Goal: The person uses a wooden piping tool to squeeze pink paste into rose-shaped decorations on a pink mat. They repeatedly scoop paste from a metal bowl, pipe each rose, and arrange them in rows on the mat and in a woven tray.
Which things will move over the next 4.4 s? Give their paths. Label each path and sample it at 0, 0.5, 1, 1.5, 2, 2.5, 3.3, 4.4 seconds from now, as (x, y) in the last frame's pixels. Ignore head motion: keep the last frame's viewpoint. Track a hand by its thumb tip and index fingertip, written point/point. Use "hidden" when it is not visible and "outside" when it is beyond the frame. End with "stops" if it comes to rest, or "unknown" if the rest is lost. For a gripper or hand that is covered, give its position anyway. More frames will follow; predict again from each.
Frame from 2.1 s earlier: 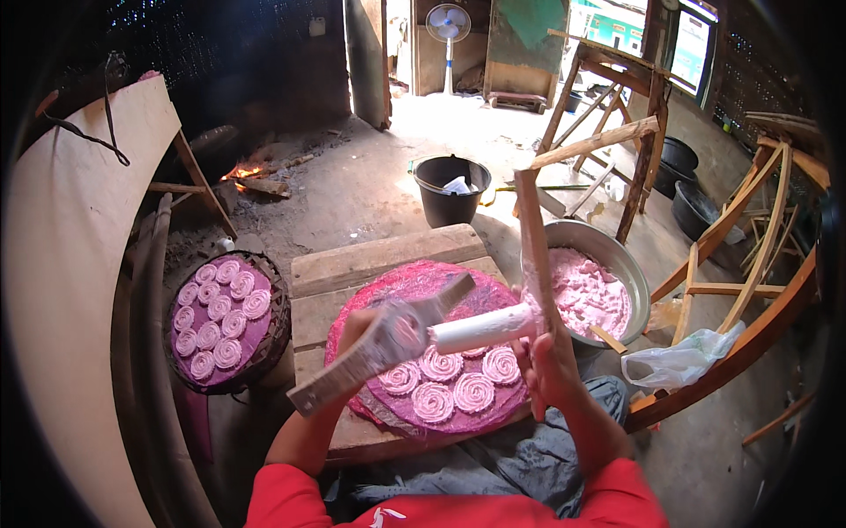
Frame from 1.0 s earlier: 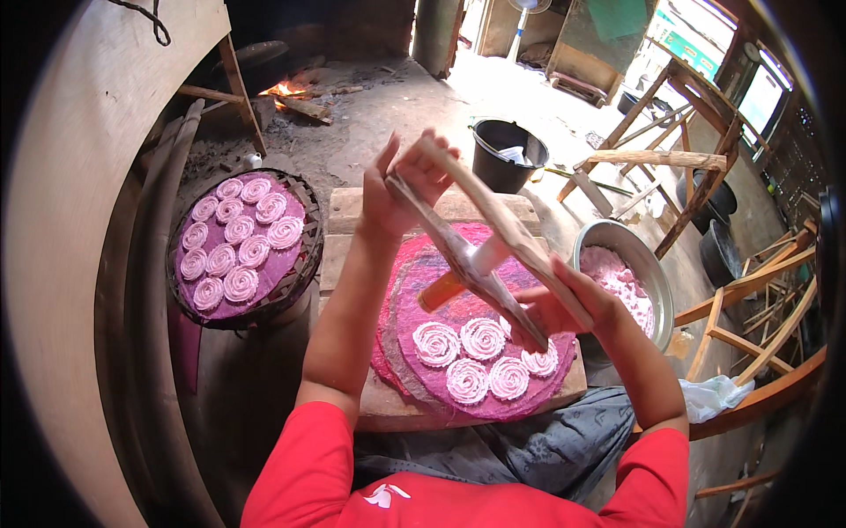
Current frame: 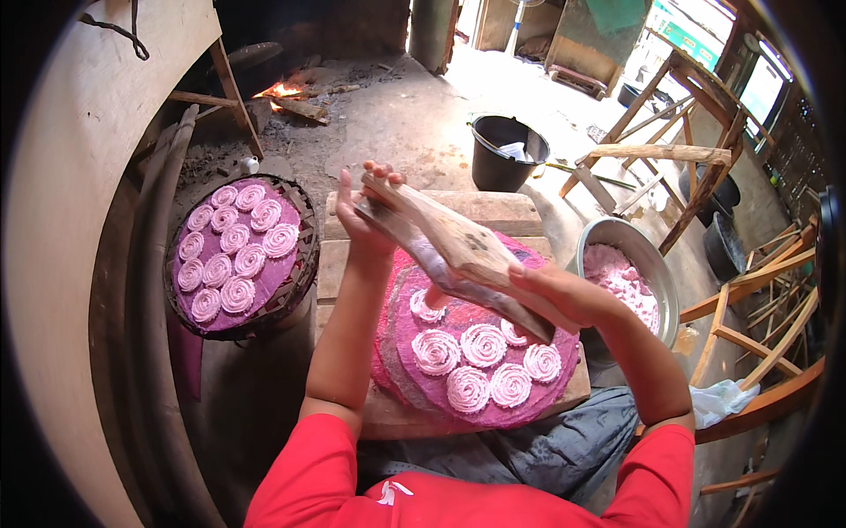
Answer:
wooden press handle with orange metal barrel: (443, 271) (429, 288) (429, 286) (470, 267) (489, 267) (498, 275) (485, 286) (446, 390)
wooden plunger with white piston: (465, 244) (444, 261) (446, 255) (494, 241) (503, 245) (512, 253) (500, 265) (497, 400)
left hand: (348, 169)/(366, 165) (329, 189)/(343, 190) (318, 192)/(330, 192) (373, 159)/(405, 166) (399, 178)/(417, 176) (408, 177)/(424, 177) (391, 195)/(401, 199) (527, 423)/(542, 394)
right hand: (509, 259)/(514, 309) (493, 269)/(476, 306) (435, 298)/(430, 306) (538, 256)/(506, 290) (542, 261)/(530, 295) (552, 256)/(557, 307) (511, 286)/(485, 298) (544, 360)/(528, 365)

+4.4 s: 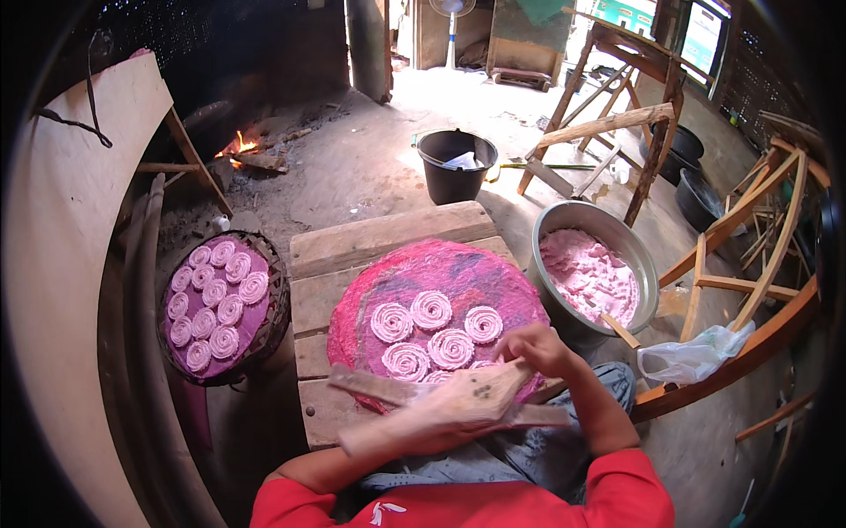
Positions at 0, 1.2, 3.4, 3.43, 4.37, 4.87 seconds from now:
wooden press handle with orange metal barrel: (416, 395) (334, 161) (431, 240) (433, 243) (409, 214) (321, 165)
wooden plunger with white piston: (469, 396) (432, 226) (327, 257) (327, 257) (317, 273) (397, 278)
small wooden-handled spatula: (617, 329) (580, 286) (535, 256) (530, 255) (495, 258) (585, 308)
left hand: (501, 413)/(511, 382) (356, 174)/(345, 154) (458, 241)/(435, 218) (460, 243)/(435, 220) (417, 206)/(412, 198) (348, 173)/(341, 160)
right hand: (504, 350)/(495, 359) (570, 281)/(575, 281) (551, 278)/(538, 254) (543, 278)/(530, 252) (501, 298)/(494, 266) (567, 283)/(558, 276)

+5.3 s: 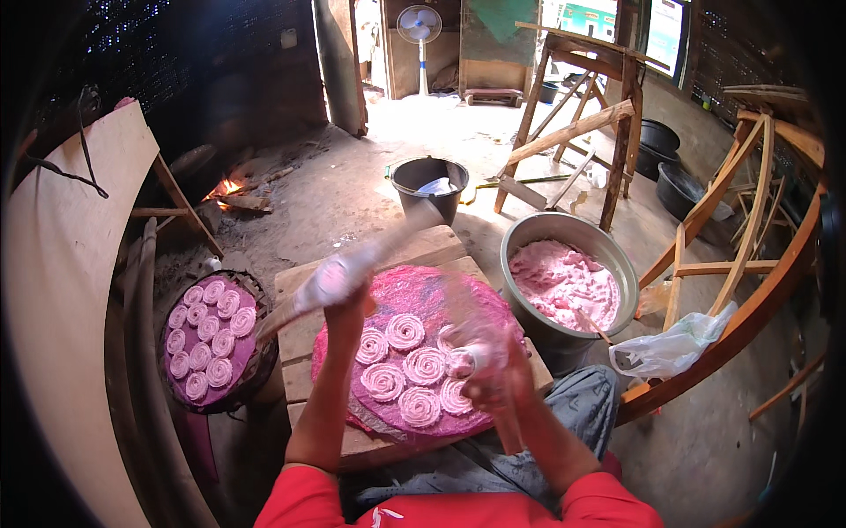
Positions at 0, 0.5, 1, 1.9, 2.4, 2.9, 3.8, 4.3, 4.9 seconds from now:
wooden press handle with orange metal barrel: (337, 280) (416, 386) (441, 372) (447, 272) (444, 258) (445, 262) (433, 266) (431, 270) (503, 301)
wooden plunger with white piston: (482, 356) (455, 348) (519, 323) (480, 239) (461, 228) (464, 234) (448, 236) (450, 243) (522, 277)
left hand: (367, 277)/(365, 269) (455, 418)/(462, 394) (433, 363)/(446, 277) (402, 191)/(426, 179) (369, 196)/(388, 183) (378, 191)/(391, 181) (348, 196)/(355, 186) (341, 185)/(359, 178) (441, 223)/(457, 221)
right hand: (516, 324)/(450, 342) (469, 418)/(477, 324) (569, 352)/(469, 405) (519, 256)/(485, 297) (498, 244)/(487, 273) (498, 252)/(496, 286) (449, 269)/(432, 292) (454, 303)/(459, 310) (559, 282)/(545, 311)

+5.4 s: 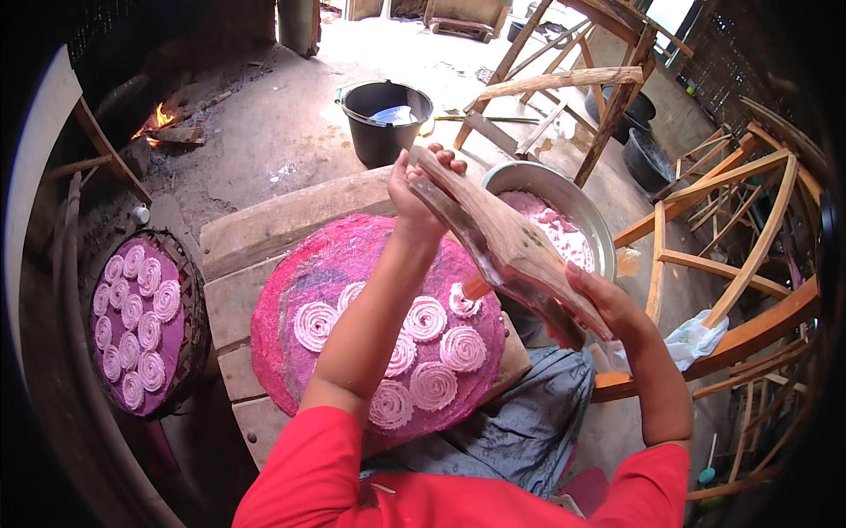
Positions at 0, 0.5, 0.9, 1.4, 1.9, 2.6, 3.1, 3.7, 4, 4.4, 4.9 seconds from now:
wooden press handle with orange metal barrel: (492, 269) (482, 284) (483, 280) (459, 247) (455, 236) (447, 232) (467, 256) (445, 255) (405, 260) (348, 414) (436, 354)
wooden plunger with white piston: (518, 244) (506, 259) (507, 257) (486, 223) (468, 212) (459, 205) (480, 236) (454, 216) (435, 225) (421, 419) (463, 478)
left hand: (403, 153)/(429, 153) (405, 169)/(418, 171) (397, 171)/(405, 174) (376, 117)/(398, 125) (367, 144)/(377, 147) (356, 133)/(364, 139) (373, 153)/(376, 166) (329, 113)/(327, 136) (205, 102)/(272, 95) (467, 442)/(485, 415) (449, 440)/(459, 431)
right hand: (575, 264)/(550, 310) (556, 275)/(532, 317) (500, 286)/(474, 301) (543, 239)/(499, 267) (511, 211)/(507, 261) (500, 217)/(504, 264) (522, 225)/(480, 255) (451, 253)/(454, 234) (543, 265)/(505, 271) (503, 395)/(477, 393) (445, 493)/(406, 490)

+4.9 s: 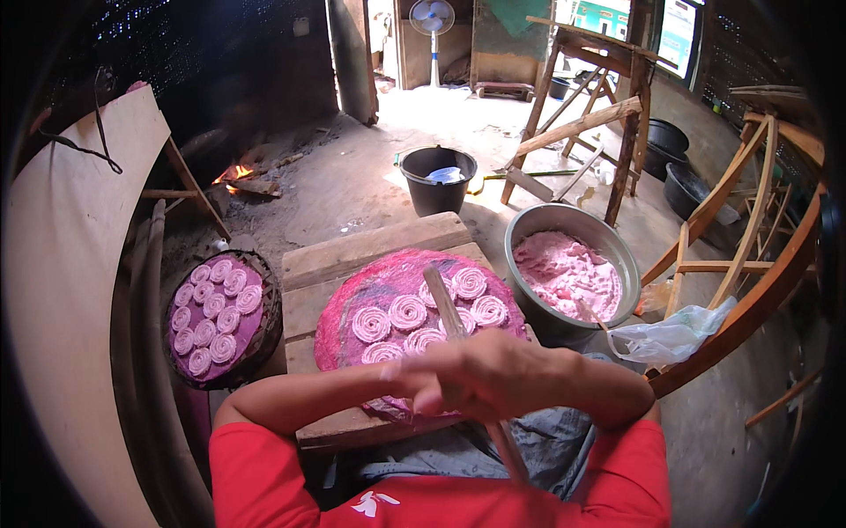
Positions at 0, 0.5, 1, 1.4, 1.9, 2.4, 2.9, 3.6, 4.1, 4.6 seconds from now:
wooden press handle with orange metal barrel: (456, 337) (359, 262) (316, 188) (334, 208) (421, 237) (425, 274) (375, 250) (411, 286) (379, 249) (369, 243)
wooden plunger with white piston: (443, 383) (531, 236) (338, 243) (354, 248) (350, 220) (336, 250) (291, 274) (301, 282) (291, 306) (290, 293)
small wooden-handled spatula: (599, 322) (589, 311) (582, 303) (582, 297) (561, 303) (520, 259) (481, 233) (458, 284) (423, 264) (417, 294)
left hand: (462, 413)/(473, 409) (389, 258)/(392, 242) (345, 189)/(332, 181) (352, 217)/(341, 203) (431, 238)/(419, 213) (436, 267)/(431, 245) (383, 246)/(373, 234) (416, 268)/(397, 254) (401, 236)/(382, 241) (377, 233)/(368, 221)
right hand: (433, 410)/(395, 365) (625, 216)/(600, 210) (591, 311)/(592, 311) (589, 293)/(590, 296) (559, 298)/(562, 306) (544, 254)/(546, 248) (537, 277)/(524, 253) (489, 309)/(479, 291) (457, 312)/(448, 273) (480, 324)/(466, 290)

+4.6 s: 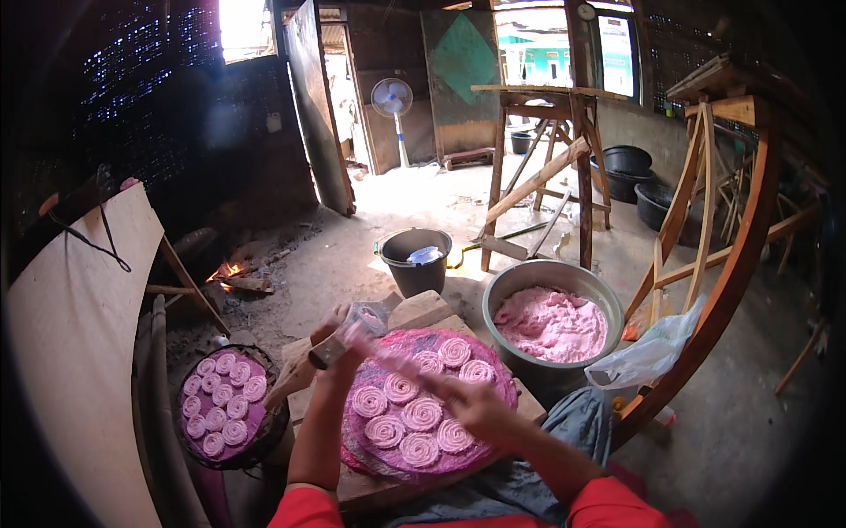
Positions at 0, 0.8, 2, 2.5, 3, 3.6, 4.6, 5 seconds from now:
wooden press handle with orange metal barrel: (354, 330) (352, 385) (410, 399) (377, 343) (363, 334) (365, 336) (369, 347) (376, 346)
wooden plunger with white piston: (291, 379) (502, 392) (442, 344) (391, 306) (372, 302) (370, 301) (389, 316) (381, 317)
small wooden-handled spatula: (403, 368) (561, 338) (561, 338) (561, 338) (561, 338) (561, 338) (561, 338) hidden
left hand: (360, 320)/(351, 311) (370, 377)/(369, 365) (314, 290)/(376, 248) (319, 283)/(336, 270) (287, 286)/(305, 274) (272, 301)/(288, 281) (295, 282)/(322, 277) (309, 303)/(326, 291)
right hand: (459, 385)/(442, 358) (514, 379)/(477, 388) (511, 366)/(432, 412) (419, 307)/(410, 353) (398, 310)/(409, 337) (378, 341)/(378, 362) (440, 346)/(426, 376) (419, 330)/(421, 359)

